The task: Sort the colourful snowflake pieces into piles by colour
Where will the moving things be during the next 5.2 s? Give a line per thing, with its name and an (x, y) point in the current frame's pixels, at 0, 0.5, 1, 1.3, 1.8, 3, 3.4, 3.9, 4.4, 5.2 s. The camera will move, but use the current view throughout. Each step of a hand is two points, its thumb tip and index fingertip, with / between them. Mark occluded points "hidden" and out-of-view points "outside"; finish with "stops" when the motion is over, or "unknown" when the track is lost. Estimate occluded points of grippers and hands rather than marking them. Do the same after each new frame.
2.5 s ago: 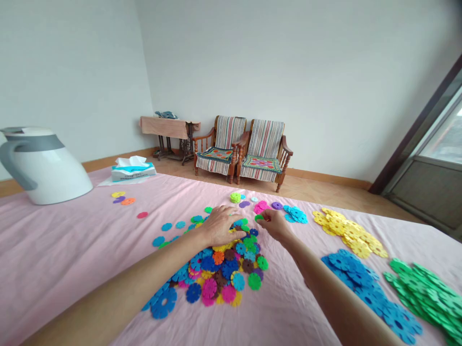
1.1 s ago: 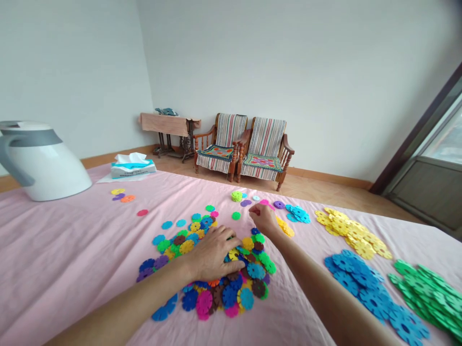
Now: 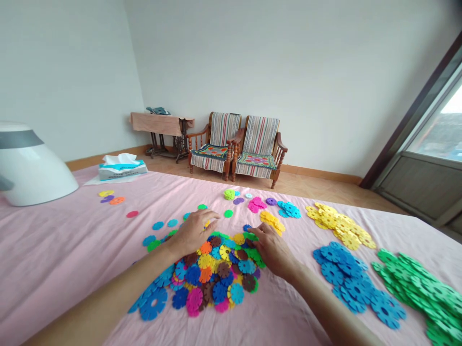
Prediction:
green snowflake piece: hidden hidden hidden (244, 232) (226, 207) (228, 213) stops
small yellow snowflake piece: hidden hidden hidden hidden hidden hidden (244, 234) (278, 220) (284, 223) (286, 226)
left hand: (218, 221)/(222, 220) (212, 214)/(215, 217) (227, 228)/(229, 229) (245, 234)/(246, 235) (227, 206)/(225, 203) (221, 243)/(227, 242) stops
right hand: (257, 242)/(248, 236) (259, 242)/(253, 238) (260, 237)/(259, 237) (250, 236)/(250, 235) (258, 230)/(257, 236) (238, 237)/(237, 240) (247, 230)/(245, 236) (280, 215)/(279, 220) (289, 219)/(286, 222) (260, 244)/(251, 243)

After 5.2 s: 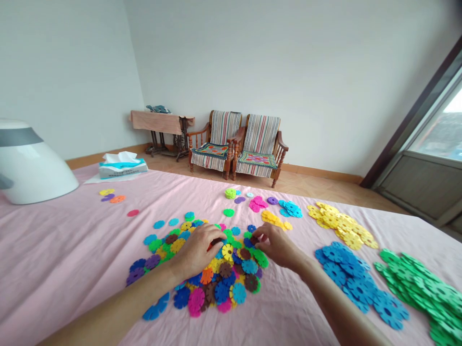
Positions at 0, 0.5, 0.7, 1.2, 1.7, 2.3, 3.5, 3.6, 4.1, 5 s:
brown snowflake piece: (249, 242) (270, 233) (292, 251) (304, 267) (304, 267) (304, 267) hidden hidden hidden hidden
brown snowflake piece: (245, 254) (245, 254) (245, 254) (245, 254) (246, 251) (249, 250) (301, 275) hidden hidden hidden
brown snowflake piece: (251, 283) (251, 283) (251, 283) (251, 283) (251, 283) (251, 283) (251, 283) (251, 283) (253, 289) (275, 270)
left hand: (224, 243)/(229, 244) (224, 243)/(229, 243) (224, 243)/(229, 243) (224, 242)/(229, 243) (224, 242)/(229, 243) (224, 242)/(229, 244) (225, 241)/(230, 243) (225, 244)/(231, 244) (229, 277)/(238, 273) (232, 280)/(237, 273)
right hand: (261, 243)/(253, 243) (274, 229)/(269, 238) (296, 246)/(291, 255) (301, 244)/(294, 250) (251, 258)/(245, 260) (251, 248)/(250, 256) (297, 255)/(290, 259) (282, 269)/(274, 270) (256, 298)/(249, 295) (278, 273)/(271, 272)

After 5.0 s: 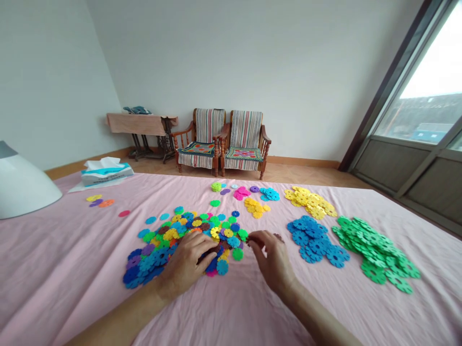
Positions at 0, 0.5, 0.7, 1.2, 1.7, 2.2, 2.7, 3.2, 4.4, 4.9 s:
brown snowflake piece: (250, 241) (264, 241) (269, 241) (269, 241) (269, 241) (269, 241) (269, 241) hidden hidden hidden
brown snowflake piece: hidden hidden hidden (210, 255) (210, 254) (212, 253) (216, 252) (265, 235) hidden hidden
orange snowflake piece: hidden hidden hidden (194, 234) (194, 234) (194, 234) (194, 234) (194, 234) (188, 228) (199, 245)
left hand: (216, 254)/(220, 249) (209, 245)/(214, 242) (197, 236)/(205, 233) (186, 228)/(194, 226) (188, 230)/(195, 228) (168, 215)/(172, 213) (172, 218)/(177, 218) (177, 222)/(182, 220) (186, 226)/(193, 226) (192, 244)/(200, 245)
right hand: (252, 243)/(247, 244) (263, 238)/(258, 236) (236, 254)/(228, 251) (222, 260)/(208, 250) (221, 260)/(210, 252) (223, 260)/(213, 254) (221, 261)/(214, 260) (270, 233)/(266, 236) (250, 242)/(247, 244) (251, 243)/(247, 245)

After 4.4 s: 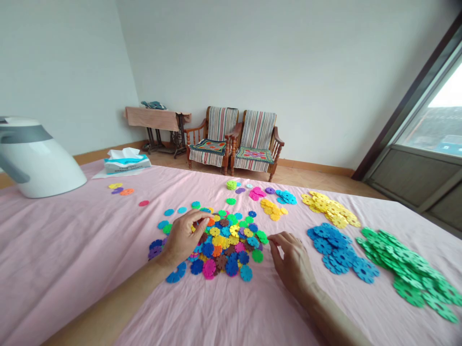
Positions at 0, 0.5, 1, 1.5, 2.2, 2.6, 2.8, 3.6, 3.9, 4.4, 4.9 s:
orange snowflake piece: (211, 222) (220, 240) (218, 239) (218, 239) (220, 241) (221, 243) (223, 243) (221, 244) (220, 222) (220, 184) hidden
left hand: (209, 220)/(215, 220) (214, 238)/(222, 240) (216, 242)/(229, 236) (215, 244)/(227, 238) (215, 244)/(226, 238) (214, 245)/(223, 242) (215, 244)/(224, 241) (221, 246)/(230, 240) (219, 226)/(226, 219) (223, 185)/(222, 181) (228, 182)/(226, 179)
right hand: (272, 242)/(267, 244) (273, 243)/(267, 245) (272, 244)/(267, 247) (270, 244)/(264, 248) (268, 245)/(263, 249) (268, 245)/(263, 249) (268, 245)/(263, 250) (265, 245)/(263, 255) (263, 249)/(259, 257) (262, 248)/(258, 255) (262, 249)/(256, 253)

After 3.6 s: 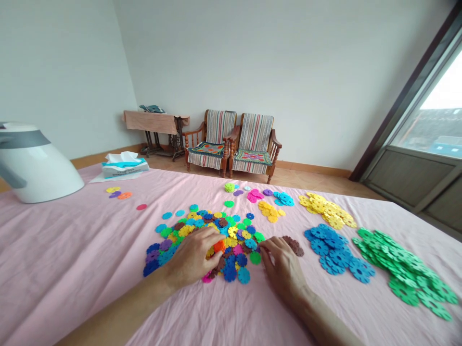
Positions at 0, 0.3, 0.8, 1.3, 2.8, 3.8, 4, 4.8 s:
orange snowflake piece: (219, 246) (218, 224) (218, 186) hidden (222, 187) hidden hidden hidden
orange snowflake piece: (218, 250) (218, 250) (218, 250) (218, 250) (220, 245) (218, 193) (218, 186) (220, 188)
left hand: (219, 249)/(228, 242) (217, 229)/(224, 221) (222, 187)/(220, 184) (226, 185)/(224, 181) (221, 252)/(227, 250) unknown

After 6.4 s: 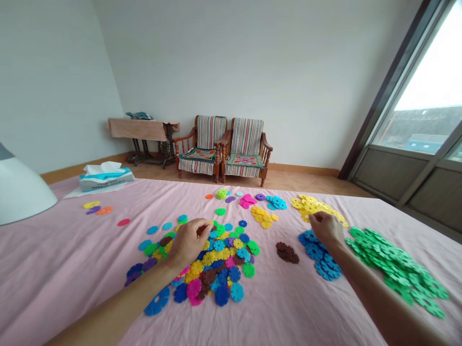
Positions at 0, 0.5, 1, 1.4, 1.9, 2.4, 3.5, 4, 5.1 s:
brown snowflake piece: hidden hidden hidden (252, 251) (252, 251) (252, 250) (256, 253) (282, 247) (282, 247)
left hand: (212, 226)/(214, 231) (213, 228)/(215, 233) (211, 228)/(213, 233) (206, 224)/(207, 228) (209, 226)/(211, 230) (214, 231)/(217, 234) (218, 239)/(223, 242) (218, 239)/(224, 242) (252, 282)/(257, 271)
right hand: (310, 216)/(309, 221) (303, 222)/(298, 220) (258, 254)/(248, 250) (256, 258)/(251, 256) (256, 258)/(256, 257) (260, 254)/(255, 256) (261, 253)/(254, 256) (287, 243)/(280, 241) (274, 263)/(271, 269)

